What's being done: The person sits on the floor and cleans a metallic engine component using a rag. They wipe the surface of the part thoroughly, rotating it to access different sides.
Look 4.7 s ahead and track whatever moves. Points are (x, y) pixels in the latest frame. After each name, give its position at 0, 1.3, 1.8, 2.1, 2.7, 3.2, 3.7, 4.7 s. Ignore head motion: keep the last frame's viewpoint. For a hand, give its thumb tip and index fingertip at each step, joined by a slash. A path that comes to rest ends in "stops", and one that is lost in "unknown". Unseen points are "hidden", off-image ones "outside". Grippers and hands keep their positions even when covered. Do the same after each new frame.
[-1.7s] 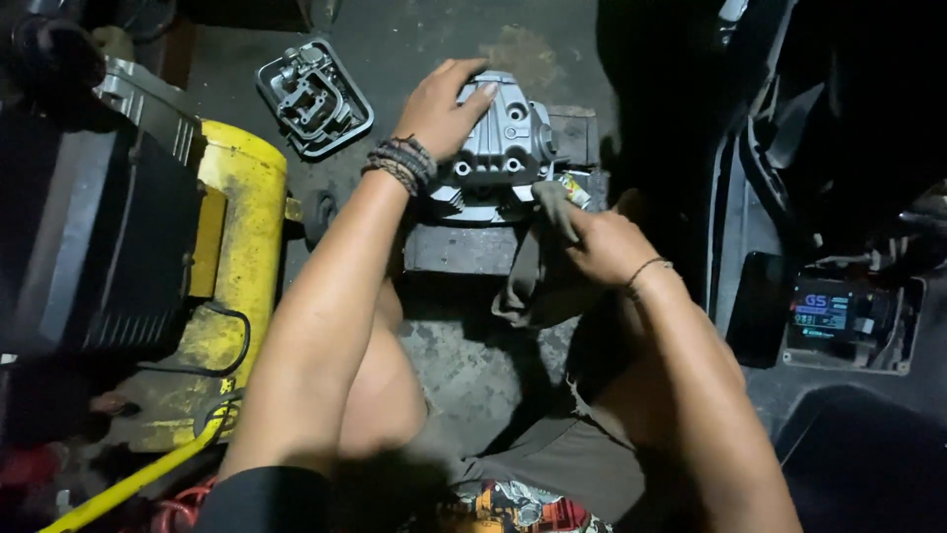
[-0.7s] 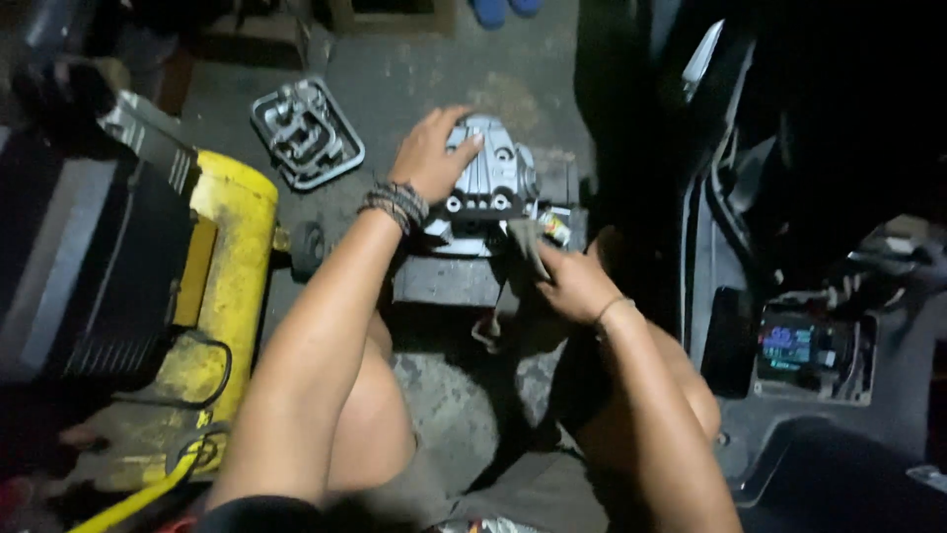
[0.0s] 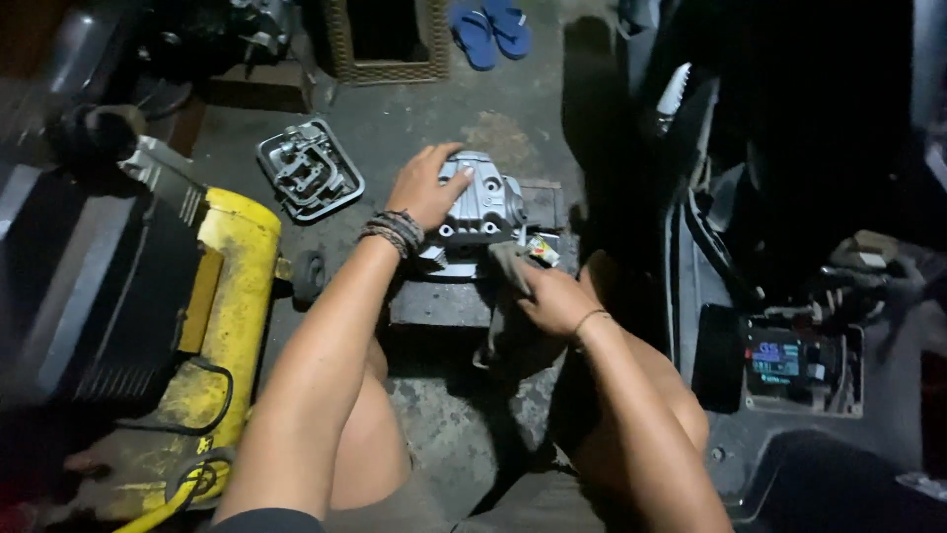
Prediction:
grey-brown cloth rag: (512, 314) (512, 313) (516, 311) (504, 307) (521, 287) (517, 297) (520, 316) (520, 291)
right hand: (519, 302)/(516, 277) (531, 311)/(515, 271) (539, 309)/(537, 281) (518, 311)/(499, 279) (511, 289)/(525, 263) (518, 310)/(532, 261) (526, 276)/(541, 261) (528, 291)/(533, 256)

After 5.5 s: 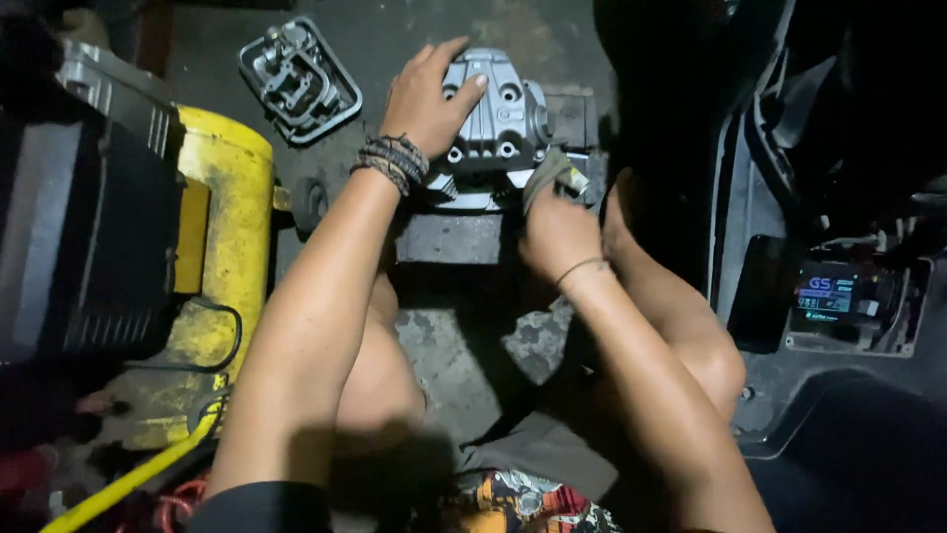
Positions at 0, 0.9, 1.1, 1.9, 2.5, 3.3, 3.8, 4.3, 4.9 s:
grey-brown cloth rag: (539, 215) (533, 241) (530, 247) (533, 248) (532, 246) (531, 241) (535, 210) (530, 214) (535, 261)
left hand: (479, 81)/(462, 41) (471, 86)/(457, 48) (471, 87)/(458, 49) (483, 84)/(458, 45) (480, 83)/(461, 48) (472, 84)/(456, 48) (472, 86)/(457, 49) (473, 82)/(457, 44) (471, 95)/(455, 61)
right hand: (536, 233)/(552, 195) (559, 240)/(555, 212) (561, 245)/(549, 211) (570, 235)/(556, 204) (554, 238)/(542, 196) (522, 254)/(541, 198) (518, 216)/(546, 181) (510, 239)/(548, 192) (546, 234)/(584, 199)

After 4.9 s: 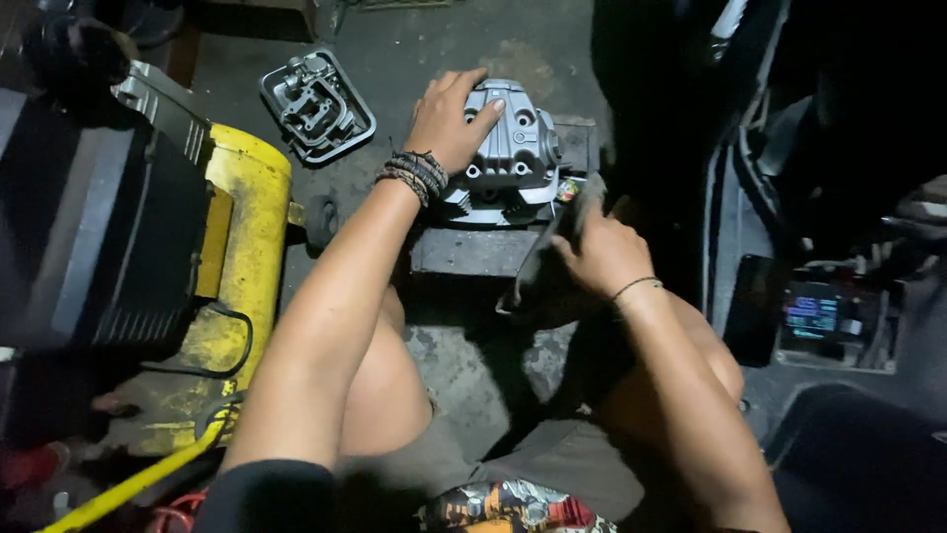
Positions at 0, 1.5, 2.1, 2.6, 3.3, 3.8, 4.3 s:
grey-brown cloth rag: (550, 266) (510, 258) (480, 263) (423, 234) (423, 244) (425, 241) (430, 242)
left hand: (497, 105)/(482, 73) (473, 197)/(477, 170) (411, 198)/(412, 170) (398, 137)/(403, 141) (433, 178)/(418, 157) (418, 179)/(422, 169) (435, 173)/(431, 170)
right hand: (562, 241)/(599, 208) (551, 249)/(549, 211) (526, 240)/(526, 209) (618, 153)/(628, 125) (550, 115)/(582, 41) (535, 112)/(548, 51) (520, 113)/(541, 52)

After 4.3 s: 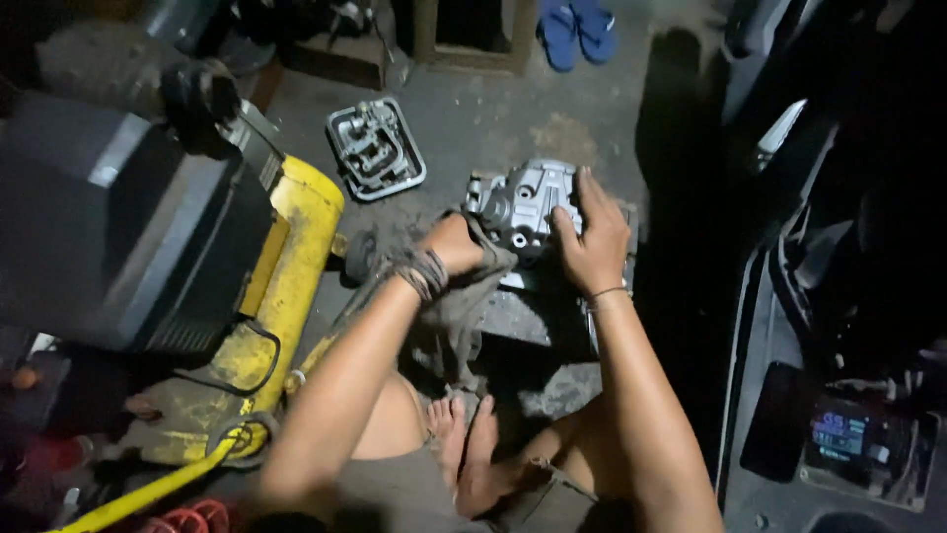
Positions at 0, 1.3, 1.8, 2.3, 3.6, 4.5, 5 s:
left hand: (477, 248)/(472, 242) (492, 262)/(478, 237) (485, 252)/(471, 229) (494, 260)/(479, 234) (494, 256)/(471, 234) (480, 250)/(475, 229) (474, 251)/(472, 230)

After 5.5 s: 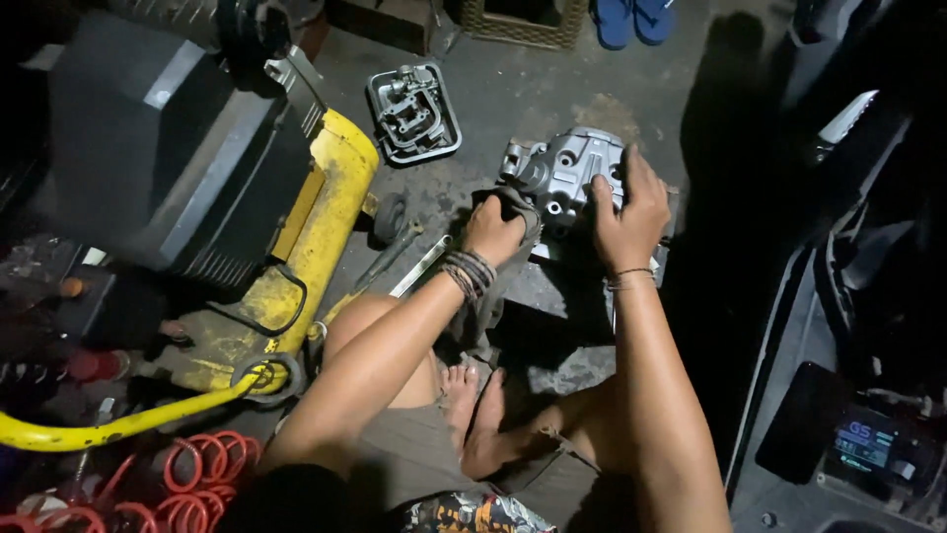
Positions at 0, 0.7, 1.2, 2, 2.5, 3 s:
grey-brown cloth rag: (491, 278) (483, 280) (490, 287) (486, 282) (481, 273) (515, 304)
left hand: (520, 220)/(510, 214) (513, 218)/(511, 208) (524, 230)/(510, 220) (522, 224)/(506, 217) (509, 217)/(505, 203) (537, 306)/(545, 305)
right hand: (596, 181)/(630, 147) (595, 183)/(628, 150) (597, 180)/(629, 149) (597, 179)/(630, 148) (619, 185)/(646, 152) (554, 307)/(554, 259)

